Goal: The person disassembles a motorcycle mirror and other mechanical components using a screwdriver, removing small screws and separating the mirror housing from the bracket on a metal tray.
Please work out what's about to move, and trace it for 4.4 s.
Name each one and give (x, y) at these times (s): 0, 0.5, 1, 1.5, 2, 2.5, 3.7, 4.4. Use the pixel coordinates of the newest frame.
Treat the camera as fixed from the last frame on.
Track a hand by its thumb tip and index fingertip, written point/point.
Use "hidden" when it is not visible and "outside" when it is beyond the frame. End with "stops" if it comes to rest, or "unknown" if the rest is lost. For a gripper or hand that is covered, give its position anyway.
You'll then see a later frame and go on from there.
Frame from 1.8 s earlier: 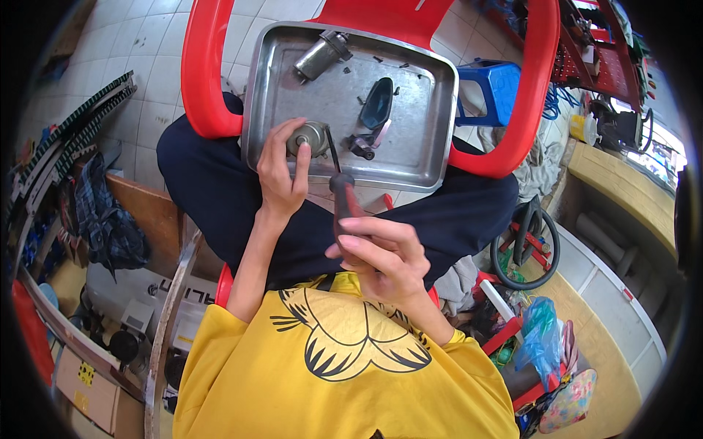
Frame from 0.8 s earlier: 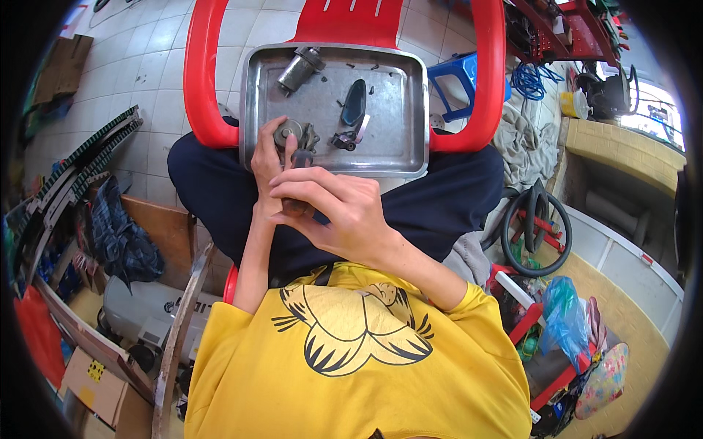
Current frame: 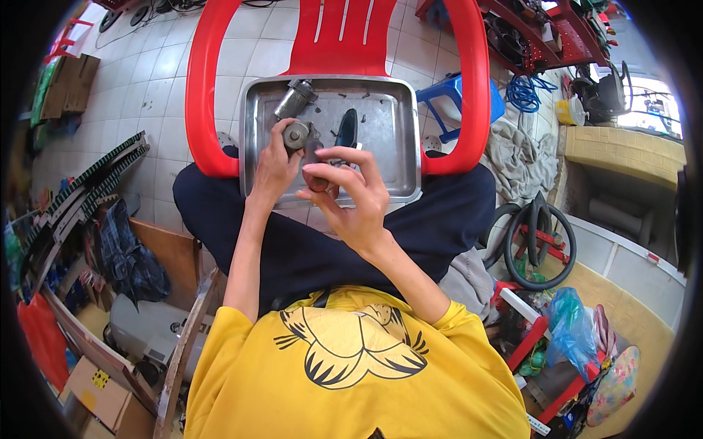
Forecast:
red and black handled screwdriver: (315, 159) (315, 157) (306, 155) (308, 158) (307, 166) (305, 165) (284, 186) (283, 191)
right hand: (305, 188)/(312, 163) (309, 185)/(318, 167) (294, 194)/(297, 174) (297, 197)/(296, 177) (293, 196)/(301, 174) (287, 198)/(291, 174) (273, 206)/(276, 181) (275, 205)/(271, 172)

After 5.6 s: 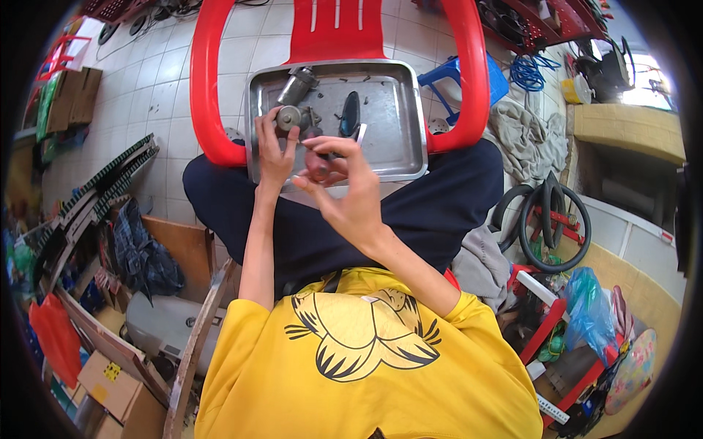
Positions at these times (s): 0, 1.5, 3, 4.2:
red and black handled screwdriver: (316, 160) (322, 109) (313, 140) (296, 157)
right hand: (298, 178)/(303, 146) (320, 124)/(333, 93) (310, 161)/(320, 134) (284, 180)/(288, 164)

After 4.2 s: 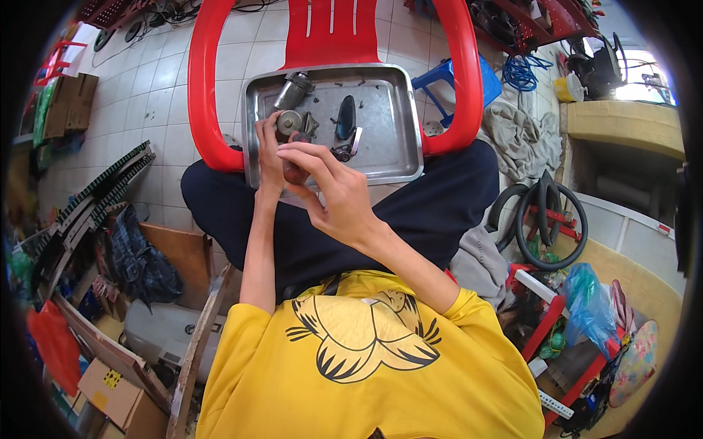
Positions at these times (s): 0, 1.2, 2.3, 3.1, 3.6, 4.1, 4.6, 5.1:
red and black handled screwdriver: (295, 159) (286, 170) (267, 167) (272, 161) (264, 165) (270, 147) stops
left hand: (295, 134)/(282, 112) (307, 145)/(293, 119) (291, 138)/(277, 116) (259, 139)/(280, 118) (280, 138)/(275, 116) (272, 138)/(273, 116) (283, 137)/(272, 114) (290, 138)/(275, 116)
right hand: (284, 182)/(288, 167) (284, 173)/(283, 157) (267, 177)/(267, 151) (262, 179)/(270, 140) (258, 180)/(263, 150) (257, 170)/(272, 134) (256, 171)/(270, 143) (260, 166)/(272, 131)

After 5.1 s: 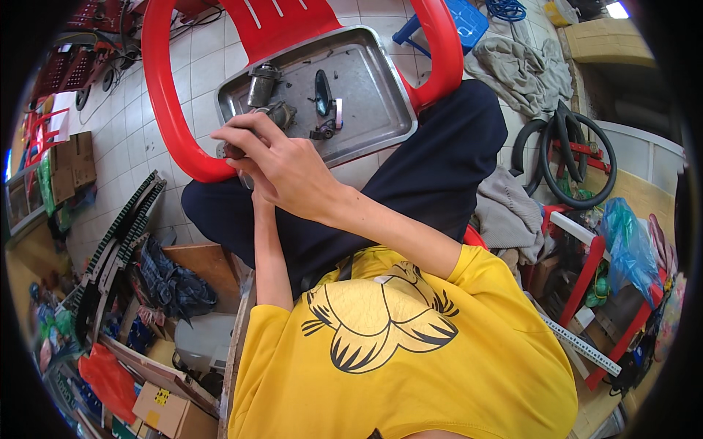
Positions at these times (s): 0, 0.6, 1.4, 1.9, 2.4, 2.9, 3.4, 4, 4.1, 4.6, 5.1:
red and black handled screwdriver: (234, 149) (245, 146) (273, 159) (246, 160) (248, 165) (248, 171) (248, 176) (248, 165) (245, 168) (293, 121) (342, 51)
right hand: (231, 172)/(228, 137) (250, 163)/(233, 138) (273, 176)/(257, 150) (241, 186)/(237, 159) (239, 184)/(232, 147) (242, 188)/(233, 159) (244, 187)/(234, 157) (250, 182)/(241, 157) (249, 184)/(242, 163) (293, 158)/(287, 146) (301, 63)/(312, 44)

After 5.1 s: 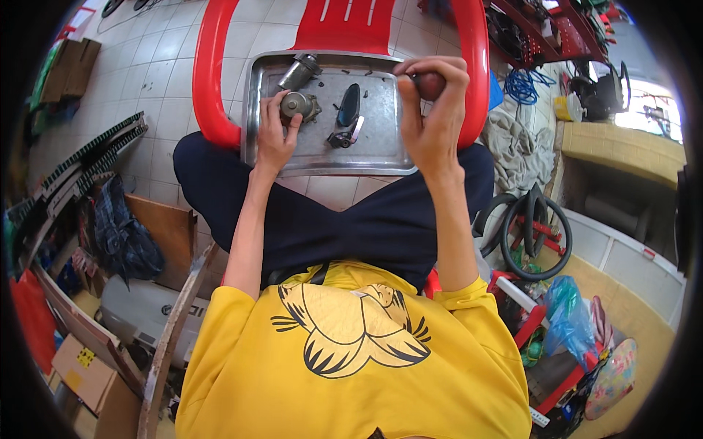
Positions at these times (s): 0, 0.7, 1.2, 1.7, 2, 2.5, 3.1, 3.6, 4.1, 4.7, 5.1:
red and black handled screwdriver: (425, 83) (388, 109) (396, 100) (379, 63) (395, 85) (369, 101) (345, 135) (341, 137) (349, 138) (356, 133) (352, 133)
metal motor with round brass-colored cap: (295, 106) (301, 105) (301, 106) (300, 105) (294, 110) (295, 109) (312, 117) (314, 124) stops
left hand: (300, 112)/(288, 91) (307, 114)/(295, 89) (302, 112)/(301, 84) (309, 110)/(299, 86) (304, 117)/(291, 93) (293, 119)/(293, 92) (309, 131)/(304, 102) (313, 136)/(308, 111) stops
right hand: (386, 74)/(407, 65) (326, 104)/(322, 96) (331, 89)/(332, 82) (353, 66)/(370, 51) (368, 86)/(399, 69) (375, 108)/(400, 97) (338, 158)/(353, 130) (332, 169)/(346, 141) (341, 165)/(363, 140) (352, 158)/(376, 135) (348, 156)/(372, 132)

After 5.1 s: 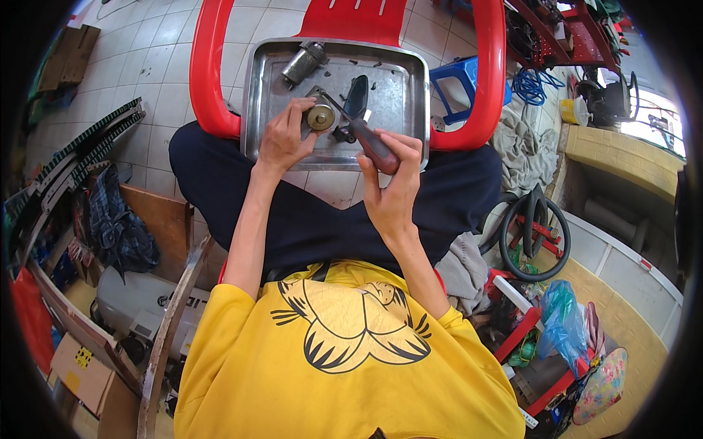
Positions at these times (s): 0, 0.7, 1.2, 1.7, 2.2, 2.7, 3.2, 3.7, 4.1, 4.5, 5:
red and black handled screwdriver: (361, 132) (338, 130) (345, 113) (357, 107) (363, 92) (363, 73) (361, 64) (359, 58) (362, 53) (359, 69) (353, 67)
right hand: (356, 155)/(383, 132) (330, 154)/(338, 135) (346, 138)/(357, 111) (363, 133)/(381, 112) (378, 106)/(400, 84) (371, 59)/(393, 39) (356, 53)/(378, 41) (358, 48)/(375, 35) (381, 43)/(385, 27) (370, 66)/(386, 43) (362, 69)/(375, 46)

